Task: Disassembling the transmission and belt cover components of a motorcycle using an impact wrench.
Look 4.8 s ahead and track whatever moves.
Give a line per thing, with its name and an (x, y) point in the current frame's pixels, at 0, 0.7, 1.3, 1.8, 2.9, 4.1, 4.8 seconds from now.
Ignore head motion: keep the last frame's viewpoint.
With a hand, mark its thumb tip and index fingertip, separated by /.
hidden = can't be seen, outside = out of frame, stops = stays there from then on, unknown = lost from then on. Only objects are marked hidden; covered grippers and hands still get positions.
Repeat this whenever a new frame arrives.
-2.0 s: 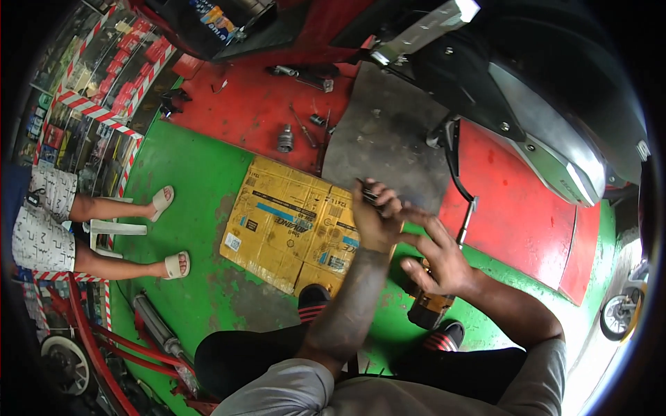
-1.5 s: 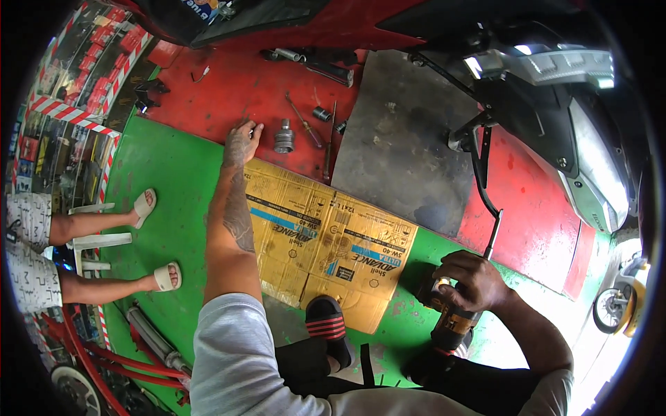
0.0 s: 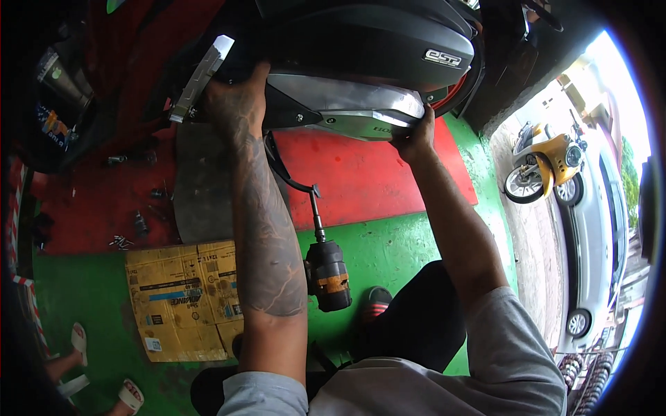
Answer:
silver and black transmission cover: (333, 107) (335, 106) (343, 117) (337, 141) (361, 161) (407, 183) (439, 164)
left hand: (271, 63)/(210, 66) (266, 67)/(215, 73) (262, 87)/(205, 87) (261, 149)/(220, 133) (348, 195)/(312, 158) (367, 215)/(329, 169) (384, 142)/(366, 153)
right hand: (427, 105)/(406, 104) (429, 107)/(406, 106) (430, 121)/(409, 120) (432, 136)/(408, 132) (426, 156)/(409, 151) (482, 180)/(457, 167) (486, 183)/(473, 178)

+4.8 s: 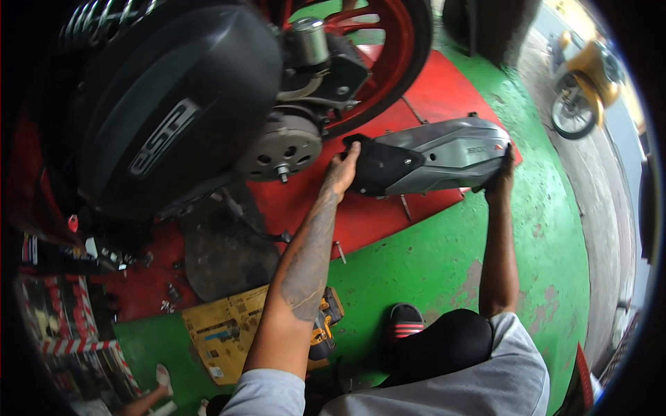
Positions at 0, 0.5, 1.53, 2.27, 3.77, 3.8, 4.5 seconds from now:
black and orange impact wrench: (324, 328) (324, 328) (324, 328) (324, 328) (319, 321) (321, 321) (252, 358)
silver and black transmission cover: (429, 158) (426, 155) (416, 160) (412, 154) stops
long socket extension: (340, 252) (340, 252) (340, 252) (340, 252) (310, 241) (307, 243) (185, 276)
left hand: (360, 143)/(353, 156) (388, 187)/(382, 178) (356, 221)/(355, 222) (161, 299)/(166, 305) (330, 331)/(317, 304) (340, 329)/(331, 305) (255, 338)/(263, 336)
right hand: (515, 150)/(499, 143) (516, 144)/(506, 137) (500, 151)/(497, 149) (506, 162)/(508, 162) (302, 253)/(309, 250) (301, 258)/(307, 256) (196, 285)/(193, 274)

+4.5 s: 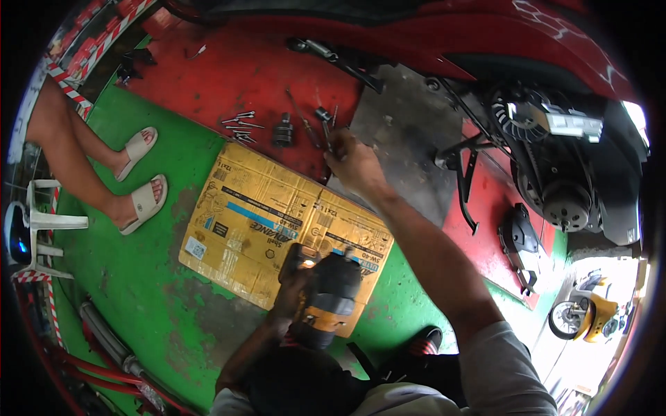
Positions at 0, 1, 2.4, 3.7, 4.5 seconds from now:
black and orange impact wrench: (328, 297) (256, 277) (498, 327) (469, 218) (512, 181)
long socket extension: (328, 137) (287, 150) stops
shiny silver socket: hidden (336, 147) (593, 330) (503, 144) hidden
left hand: (337, 273)/(352, 278) (345, 267)/(359, 272) (519, 306)/(517, 308) (454, 220)/(460, 200) (475, 178)/(472, 152)
right hand: (327, 159)/(332, 145) (350, 145)/(332, 137) (607, 319)/(598, 318) (544, 305)/(569, 265) (502, 289)/(507, 277)

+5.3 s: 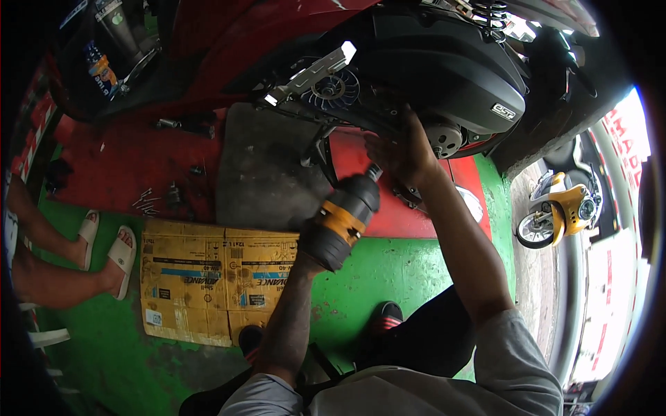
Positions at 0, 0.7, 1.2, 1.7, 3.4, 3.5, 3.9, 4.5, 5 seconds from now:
black and orange impact wrench: (339, 222) (384, 281) (384, 285) (378, 282) (394, 284) (389, 292) (387, 281) (383, 260) (387, 235)
shiny silver socket: (373, 173) (400, 246) (400, 247) (396, 245) hidden hidden (376, 223) stops
short dark steel socket: (197, 170) (197, 170) (197, 170) (197, 170) (197, 170) (197, 170) (272, 177) (460, 205) (478, 218)
left hand: (319, 224)/(332, 219) (376, 274)/(384, 270) (380, 283)/(381, 270) (380, 276)/(382, 264) (385, 271)/(394, 273) (388, 280)/(395, 281) (396, 292)/(402, 284) (396, 278)/(401, 257) (403, 261)/(412, 241)
right hand: (406, 107)/(374, 125) (407, 79)/(379, 70) (409, 78)/(386, 69) (402, 76)/(375, 78) (247, 180)/(235, 164) (222, 168)/(213, 151) (211, 169)/(213, 161) (468, 186)/(456, 198) (484, 212)/(473, 210)

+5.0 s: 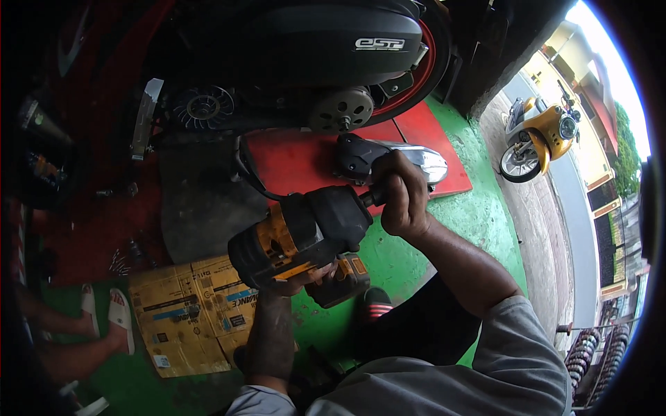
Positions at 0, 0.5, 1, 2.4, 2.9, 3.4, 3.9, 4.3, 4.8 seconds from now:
black and orange impact wrench: (300, 237) (334, 261) (218, 175) (223, 162) (226, 159) (250, 193) (344, 233) (353, 270) (358, 288)
short dark steel socket: (377, 194) (272, 137) (215, 109) (222, 101) hidden hidden hidden hidden (327, 224)
left hand: (326, 260)/(332, 234) (286, 236)/(290, 213) (245, 195)/(232, 181) (215, 177)/(196, 161) (232, 178)/(218, 163) (274, 217)/(259, 202) (362, 255)/(354, 246) (361, 289)/(355, 274) (347, 287)/(351, 275)
right hand: (393, 180)/(383, 180) (362, 164)/(355, 188) (320, 170)/(323, 157) (304, 208)/(306, 204) (304, 209)/(306, 206) (315, 183)/(311, 150) (355, 206)/(344, 194) (369, 206)/(374, 201) (334, 207)/(333, 201)

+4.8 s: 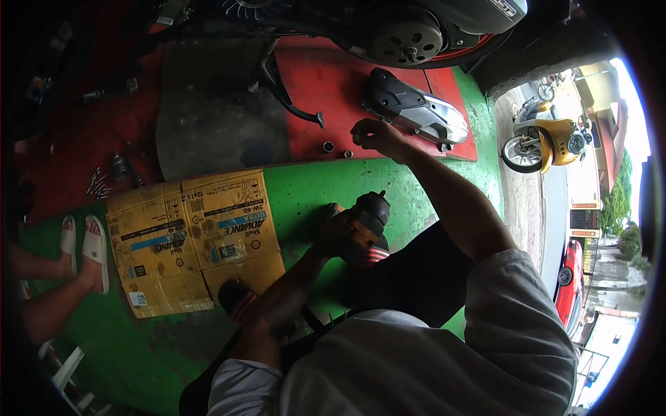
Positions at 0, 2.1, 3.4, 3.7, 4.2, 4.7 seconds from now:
black and orange impact wrench: (365, 229) (378, 223) (342, 156) (379, 140) (368, 147) (384, 133)
steel socket: hidden (488, 205) (354, 77) (375, 71) hidden hidden
left hand: (355, 226)/(360, 214) (409, 240)/(409, 215) (317, 136)/(316, 115) (367, 135)/(360, 99) (358, 140)/(346, 114) (363, 129)/(365, 82)
right hand: (360, 139)/(359, 133) (495, 196)/(489, 193) (415, 79)/(426, 60) (408, 80)/(408, 65) (397, 62)/(407, 65) (396, 56)/(408, 65)

